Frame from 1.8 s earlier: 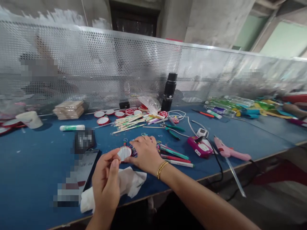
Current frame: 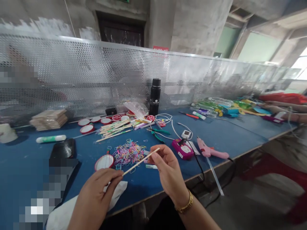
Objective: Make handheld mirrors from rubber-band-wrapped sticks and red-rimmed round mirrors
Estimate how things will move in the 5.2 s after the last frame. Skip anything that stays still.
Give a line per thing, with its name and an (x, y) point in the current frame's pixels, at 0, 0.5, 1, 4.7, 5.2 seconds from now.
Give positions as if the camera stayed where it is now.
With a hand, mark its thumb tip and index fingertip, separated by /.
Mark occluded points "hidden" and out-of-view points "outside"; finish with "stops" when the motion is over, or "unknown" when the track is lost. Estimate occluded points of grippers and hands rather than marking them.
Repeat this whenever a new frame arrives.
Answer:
long wooden stick: (140, 162) (140, 169) (113, 160) hidden hidden
white charging cable: (169, 121) (169, 121) (169, 121) (148, 116) (152, 117)
left hand: (123, 176)/(124, 175) (133, 180)/(135, 173) (112, 174)/(116, 168) unknown
right hand: (153, 152)/(152, 152) (148, 161)/(150, 166) (200, 156)/(198, 156) (148, 114)/(149, 112) (152, 120)/(154, 118)

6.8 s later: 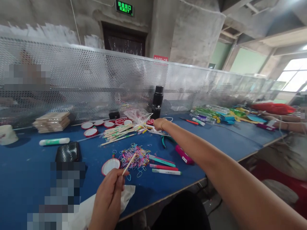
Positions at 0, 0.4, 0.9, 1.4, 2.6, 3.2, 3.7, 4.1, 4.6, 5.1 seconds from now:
long wooden stick: (129, 165) (129, 164) (130, 164) (126, 162) (138, 163) (141, 166) (142, 171) (141, 175) (142, 175) (142, 171)
teal-handled cutting pliers: (166, 140) (166, 140) (164, 138) (164, 126) (171, 176) (160, 187) (160, 188) (157, 195) (156, 195) (155, 189)
white charging cable: (158, 125) (165, 123) (169, 128) stops
left hand: (121, 175)/(127, 174) (122, 175)/(126, 174) (123, 175)/(128, 174) (120, 174)/(126, 173) (135, 169)/(139, 166) (135, 172)/(142, 168) (135, 175)/(141, 177) (138, 177)/(140, 183) (137, 179)/(138, 189) (139, 173)/(136, 187)
right hand: (154, 131)/(155, 128) (172, 135)/(171, 132) (163, 138)/(164, 134) (169, 121)/(171, 123) (172, 196)/(164, 177) (167, 206)/(156, 196) (164, 203)/(155, 193) (160, 211)/(152, 178) (164, 219)/(148, 180) (159, 208)/(149, 180)

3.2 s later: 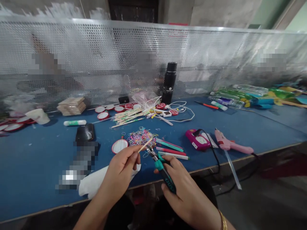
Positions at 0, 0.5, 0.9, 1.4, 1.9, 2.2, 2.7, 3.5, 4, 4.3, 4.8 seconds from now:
long wooden stick: (143, 147) (144, 152) (143, 155) (144, 156) (145, 152) (144, 152) (143, 150) (141, 148) (141, 146) (140, 146) (120, 130)
teal-handled cutting pliers: (162, 168) (161, 169) (157, 174) (157, 174) (157, 169) (155, 168) (155, 166) (153, 161) (152, 158) (154, 153) (166, 128)
left hand: (137, 152)/(145, 149) (138, 155)/(144, 157) (139, 157)/(142, 162) (139, 159)/(140, 167) (141, 153)/(138, 165) (140, 152)/(137, 164) (140, 151)/(138, 162) (139, 149)/(140, 155) (138, 149)/(137, 157) (137, 148)/(138, 154) (121, 132)/(124, 131)
right hand: (167, 184)/(157, 174) (164, 182)/(156, 172) (160, 187)/(154, 159) (163, 194)/(150, 161) (159, 184)/(152, 161) (160, 184)/(152, 163) (160, 181)/(152, 164) (159, 174)/(152, 159) (158, 172)/(152, 159) (160, 165)/(155, 157) (165, 135)/(169, 126)

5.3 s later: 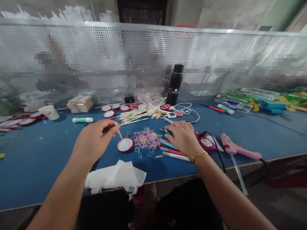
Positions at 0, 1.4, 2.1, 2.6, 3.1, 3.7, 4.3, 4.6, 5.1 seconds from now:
long wooden stick: (119, 132) (134, 126) stops
short wooden stick piece: (159, 157) (150, 165) (152, 170) (148, 165) (147, 169) (134, 157) (135, 155) (139, 152) (136, 149)
teal-handled cutting pliers: (167, 132) (173, 134) stops
pink hot glue gun: (231, 147) (231, 147) (231, 147) (231, 147) (231, 147) (231, 147) (233, 142) (220, 147) (179, 160)
left hand: (118, 126)/(118, 128) (150, 171)/(151, 161) (150, 175)/(151, 166) (149, 170)/(149, 159) (147, 170)/(149, 162) (137, 159)/(136, 153) (134, 159)/(135, 150) (137, 156)/(138, 147) (134, 152)/(134, 145)
right hand: (166, 135)/(166, 130) (151, 166)/(152, 166) (151, 168)/(155, 168) (150, 161)/(153, 161) (150, 163)/(154, 162) (223, 140)/(217, 135) (245, 146)/(236, 141) unknown

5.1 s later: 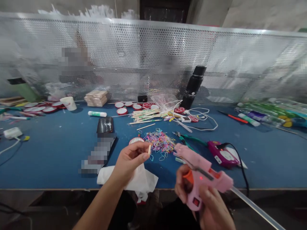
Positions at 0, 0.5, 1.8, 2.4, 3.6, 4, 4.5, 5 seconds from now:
pink hot glue gun: (201, 171) (188, 176) (185, 176) (187, 173) (186, 175) (185, 177) (186, 173) (194, 173)
right hand: (201, 185)/(181, 180) (191, 190)/(172, 196) (189, 187)/(176, 202) (190, 182)/(179, 201) (189, 190)/(177, 203) (190, 191)/(176, 204) (190, 185)/(178, 203) (198, 187)/(180, 197)

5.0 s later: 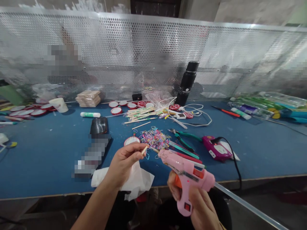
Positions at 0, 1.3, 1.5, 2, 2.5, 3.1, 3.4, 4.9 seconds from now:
red-rimmed round mirror: (131, 142) (131, 142) (131, 142) (131, 142) (131, 142) hidden hidden (151, 178)
short wooden stick piece: (144, 150) (144, 147) (144, 148) (142, 149) (147, 161) (128, 151) (131, 153) (138, 153)
pink hot glue gun: (186, 170) (243, 147) (244, 151) stops
left hand: (144, 153)/(145, 146) (144, 150)/(144, 143) (144, 151)/(144, 144) (142, 151)/(142, 145) (148, 166)/(152, 157) (126, 157)/(131, 145) (130, 159)/(132, 146) (137, 155)/(138, 146)
right hand: (191, 183)/(175, 194) (251, 149)/(243, 142) (259, 145)/(261, 138) (191, 155)/(188, 152) (160, 150)/(159, 149) (129, 149)/(132, 143) (127, 146)/(131, 143) (159, 185)/(156, 158)

